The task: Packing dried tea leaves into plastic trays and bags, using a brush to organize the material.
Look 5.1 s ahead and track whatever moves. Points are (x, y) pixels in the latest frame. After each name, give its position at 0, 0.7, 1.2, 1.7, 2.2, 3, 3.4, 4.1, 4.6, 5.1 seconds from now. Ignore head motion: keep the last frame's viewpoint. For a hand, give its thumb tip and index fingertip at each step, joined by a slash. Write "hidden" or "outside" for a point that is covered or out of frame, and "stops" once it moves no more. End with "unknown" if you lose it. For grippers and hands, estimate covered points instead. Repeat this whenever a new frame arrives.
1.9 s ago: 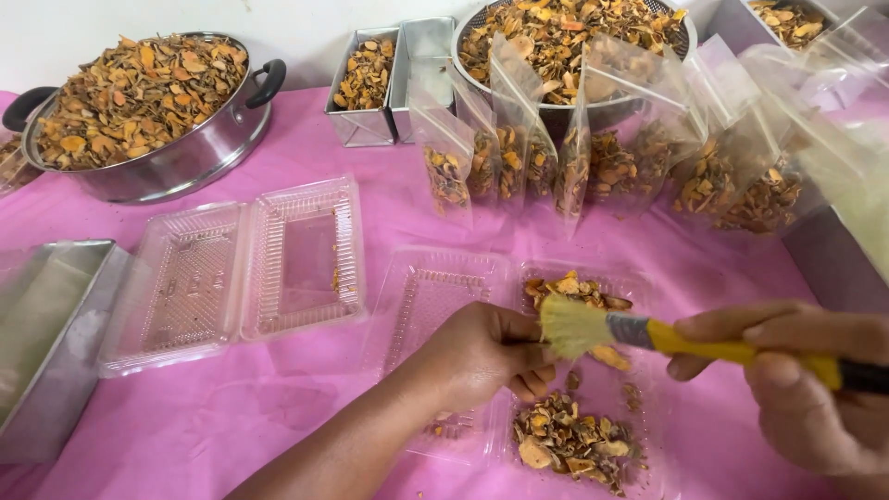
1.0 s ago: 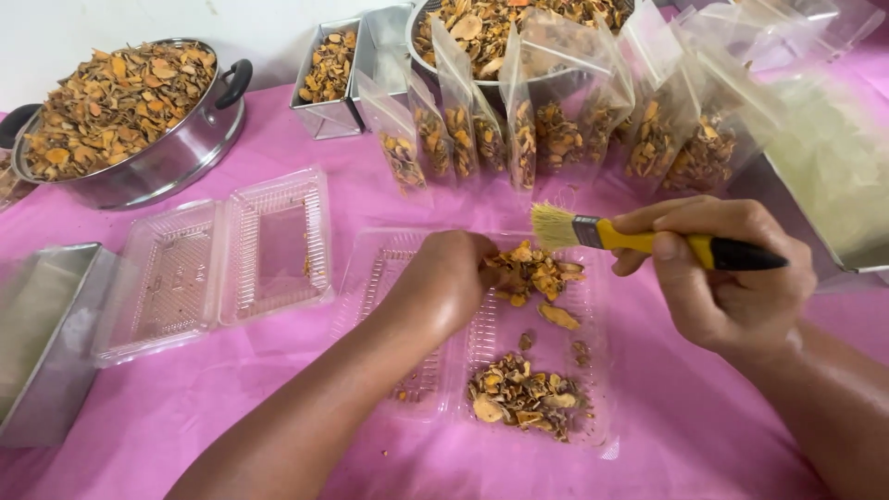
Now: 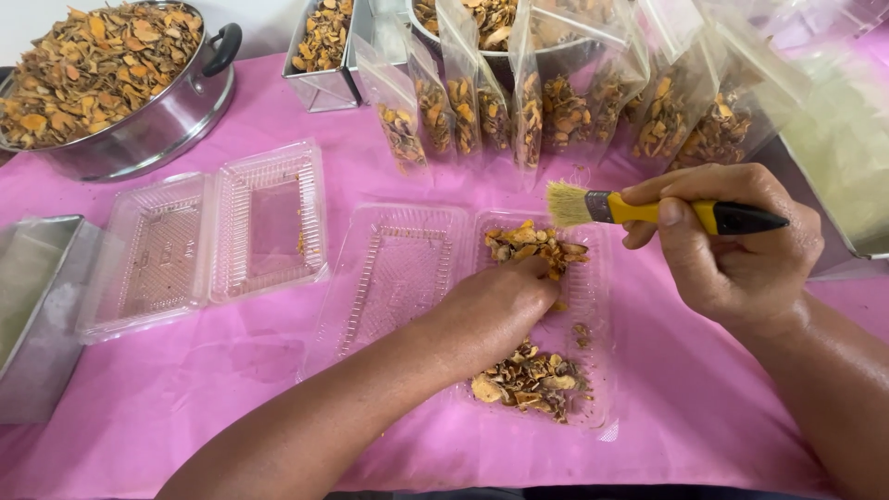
yellow-handled paintbrush: (661, 212) (684, 195) (684, 190) (684, 198) (678, 202) (659, 212) (666, 214) (648, 224) (657, 223) (634, 300)
round dried orange slice: (486, 390) (486, 390) (486, 390) (486, 390) (486, 390) hidden hidden hidden (497, 385) (494, 336)
oblong dried orange slice: (544, 278) (513, 246) (524, 252) (511, 259) (495, 268) stops
left hand: (515, 314)/(532, 322) (507, 246)/(513, 236) (494, 258)/(504, 278) (516, 318)/(525, 315) (456, 215)/(437, 237) (492, 383)/(501, 390) (466, 369)/(500, 379) (458, 388)/(479, 399) (468, 375)/(492, 372) (486, 345)/(482, 240)
right hand: (668, 195)/(663, 194) (711, 173)/(707, 170) (702, 164)/(708, 161) (698, 171)/(700, 170) (692, 177)/(692, 176) (665, 192)/(671, 191) (672, 191)/(670, 193) (651, 208)/(645, 205) (665, 203)/(658, 200) (660, 281)/(635, 268)

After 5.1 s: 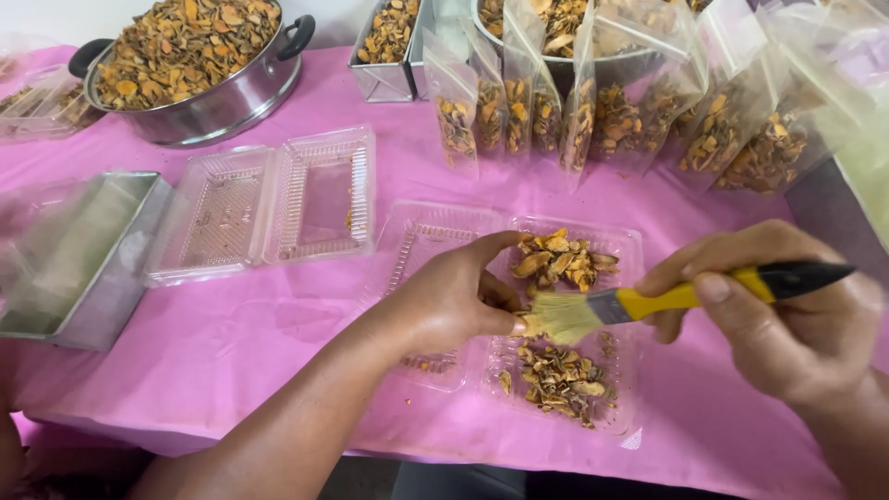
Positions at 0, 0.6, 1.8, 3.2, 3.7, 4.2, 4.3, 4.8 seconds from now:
yellow-handled paintbrush: (681, 297) (712, 215) (727, 190) (654, 251) (653, 252) (653, 250) (652, 248) (668, 254)
round dried orange slice: (529, 326) (546, 288) hidden hidden hidden hidden hidden hidden
left hand: (521, 332)/(527, 234) (533, 295)/(520, 197) (538, 246)/(561, 217) (567, 364)/(594, 362) (570, 378)/(608, 379) (508, 386)/(576, 391) (511, 389)/(564, 399) (506, 373)/(516, 389)
right hand: (710, 280)/(684, 267) (766, 199)/(743, 194) (762, 151)/(768, 146) (650, 229)/(631, 239) (650, 228)/(636, 229) (651, 226)/(639, 230) (652, 227)/(646, 227) (666, 231)/(652, 227)

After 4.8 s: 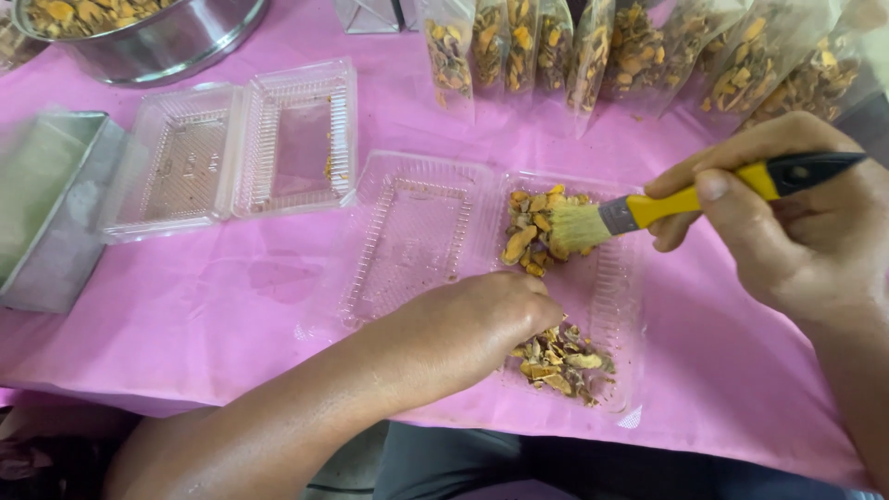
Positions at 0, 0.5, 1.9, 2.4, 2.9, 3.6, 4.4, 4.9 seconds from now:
yellow-handled paintbrush: (697, 199) (715, 238) (718, 150) (713, 164) (691, 173) (687, 173) (686, 175) (733, 180)
left hand: (504, 336)/(515, 352) (530, 287)/(539, 257) (494, 201)/(547, 143) (531, 320)/(594, 299) (492, 322)/(531, 333) (493, 345)/(534, 365) (504, 354)/(500, 344) (515, 310)/(539, 292)
right hand: (698, 171)/(678, 168) (800, 211)/(764, 199) (729, 108)/(727, 118) (718, 132)/(720, 132) (692, 142)/(681, 154) (688, 142)/(682, 155) (688, 145)/(678, 155) (774, 140)/(733, 140)

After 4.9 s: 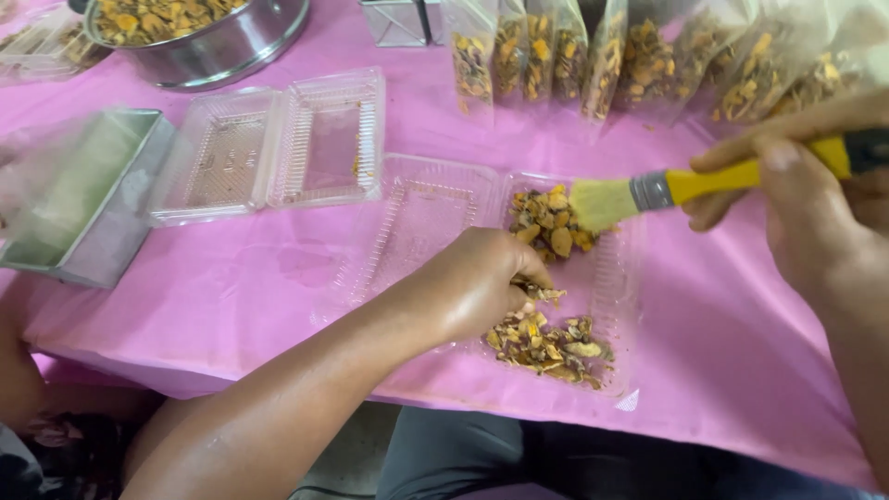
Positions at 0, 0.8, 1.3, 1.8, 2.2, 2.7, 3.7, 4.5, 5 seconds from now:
yellow-handled paintbrush: (736, 176) (687, 254) (709, 251) (697, 203) (718, 180) (733, 154) (713, 176) (699, 182) (697, 185)
left hand: (526, 303)/(550, 288) (532, 320)/(546, 285) (540, 298)/(559, 231) (539, 255)/(544, 194) (533, 239)/(529, 179) (505, 214)/(564, 158) (502, 325)/(528, 341) (541, 347)/(559, 360) (562, 351)/(569, 364)
right hand: (773, 137)/(737, 140) (723, 231)/(695, 226) (771, 209)/(732, 213) (795, 177)/(752, 165) (781, 152)/(742, 162) (752, 112)/(753, 125) (717, 144)/(704, 155) (693, 155)/(688, 160) (695, 156)/(683, 165)

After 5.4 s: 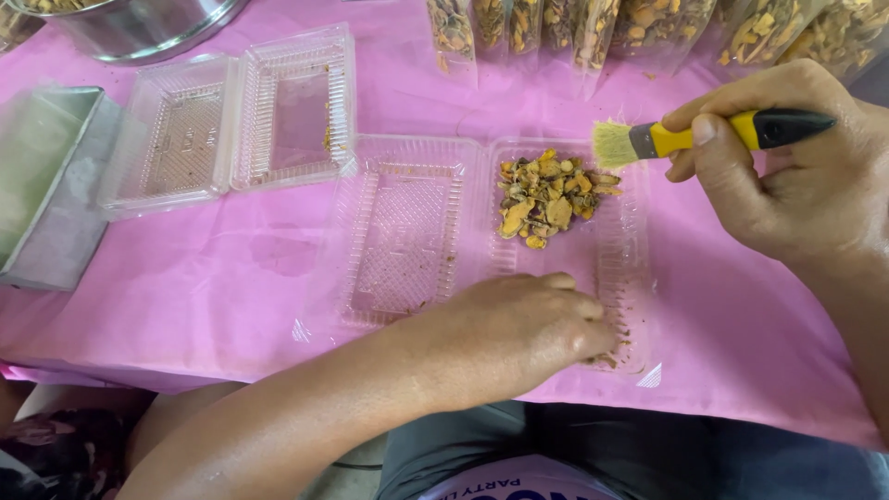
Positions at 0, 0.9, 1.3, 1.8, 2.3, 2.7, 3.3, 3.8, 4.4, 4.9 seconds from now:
yellow-handled paintbrush: (706, 136) (704, 134) (698, 137) (702, 135) (702, 134) (702, 134) (704, 134) (712, 131) (780, 116) (728, 150)
small bunch of dried yellow pieces: hidden hidden hidden hidden (563, 316) (557, 314) (563, 325) (543, 288) (522, 218) (521, 217)
left hand: (566, 352)/(576, 367) (534, 332)/(564, 354) (537, 326)/(542, 346) (515, 334)/(524, 339) (486, 309)/(515, 332) (492, 306)/(523, 324) (501, 322)/(561, 284) (512, 295)/(518, 302) (522, 233)/(524, 206) (517, 224)/(516, 203)
right hand: (702, 106)/(689, 117) (702, 109)/(701, 112) (694, 115)/(689, 119) (695, 122)/(701, 115) (696, 114)/(695, 115) (701, 112)/(702, 118) (704, 113)/(698, 117) (710, 106)/(699, 110) (881, 62)/(858, 45) (802, 123)/(777, 131)

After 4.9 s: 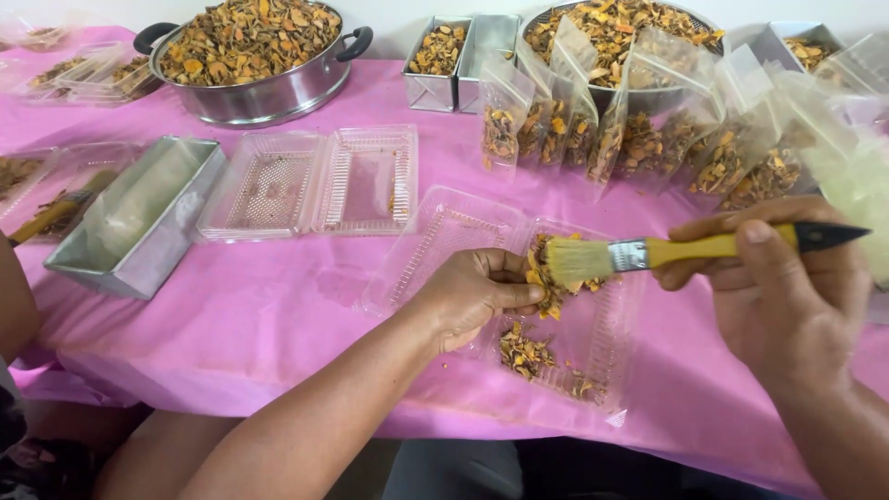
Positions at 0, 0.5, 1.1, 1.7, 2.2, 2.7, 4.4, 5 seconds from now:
yellow-handled paintbrush: (702, 249) (679, 252) (677, 295) (698, 276) (686, 310) (740, 259) (664, 308) (619, 305)
small bunch of dried yellow pieces: (543, 289) (547, 297) (529, 271) (528, 274) (519, 249) (560, 241) hidden hidden
left hand: (540, 293)/(539, 277) (543, 306)/(536, 286) (528, 281)/(519, 267) (526, 282)/(514, 269) (520, 265)/(515, 251) (551, 248)/(562, 243) outside/(550, 489) outside/(523, 493)
right hand: (743, 237)/(730, 240) (727, 244)/(710, 238) (711, 285)/(688, 274) (751, 275)/(734, 257) (724, 302)/(698, 295) (768, 244)/(767, 241) (717, 342)/(657, 321) (657, 343)/(613, 320)

